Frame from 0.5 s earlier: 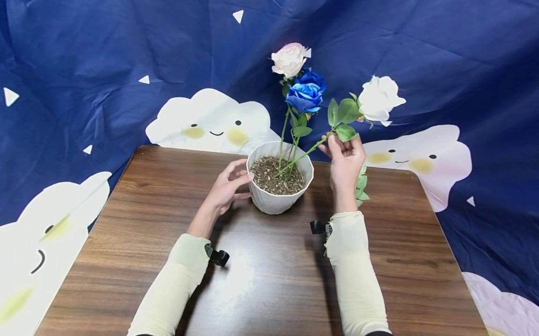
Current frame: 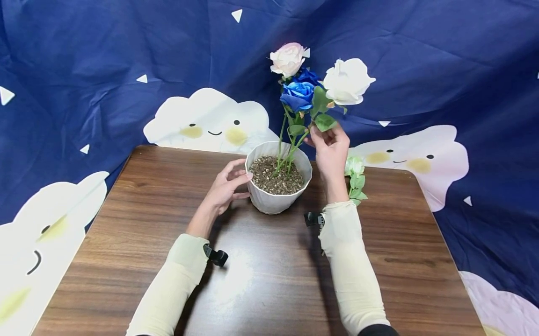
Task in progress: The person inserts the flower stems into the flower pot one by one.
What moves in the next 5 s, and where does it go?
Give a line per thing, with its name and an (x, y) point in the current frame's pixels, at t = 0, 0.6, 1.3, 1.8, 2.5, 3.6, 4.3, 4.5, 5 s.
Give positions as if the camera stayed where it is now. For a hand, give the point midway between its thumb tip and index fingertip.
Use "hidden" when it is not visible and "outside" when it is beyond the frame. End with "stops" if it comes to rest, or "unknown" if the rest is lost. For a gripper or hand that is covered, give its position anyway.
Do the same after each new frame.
white rose with leafy stem: (326, 108) (295, 105) (283, 99) (278, 96) stops
right hand: (318, 124) (297, 124) (286, 122) (282, 119) (311, 128) (347, 157) (359, 188) (356, 197) (349, 207)

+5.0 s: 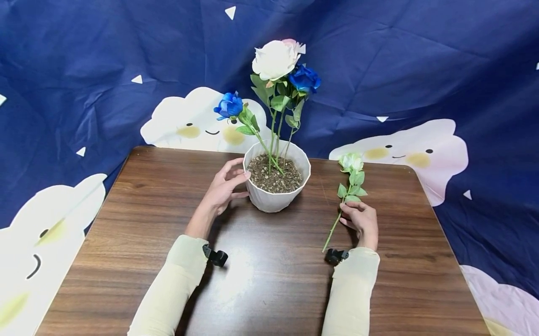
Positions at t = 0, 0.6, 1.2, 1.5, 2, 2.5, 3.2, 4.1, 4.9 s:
pale green rose with leafy stem: (349, 189) (349, 189) (352, 182) (357, 178) (372, 164) (382, 154) (395, 137) (400, 114) (351, 102)
right hand: (348, 204) (344, 207) (349, 197) (350, 190) (354, 180) (353, 171) (361, 157) (361, 138) (321, 137)

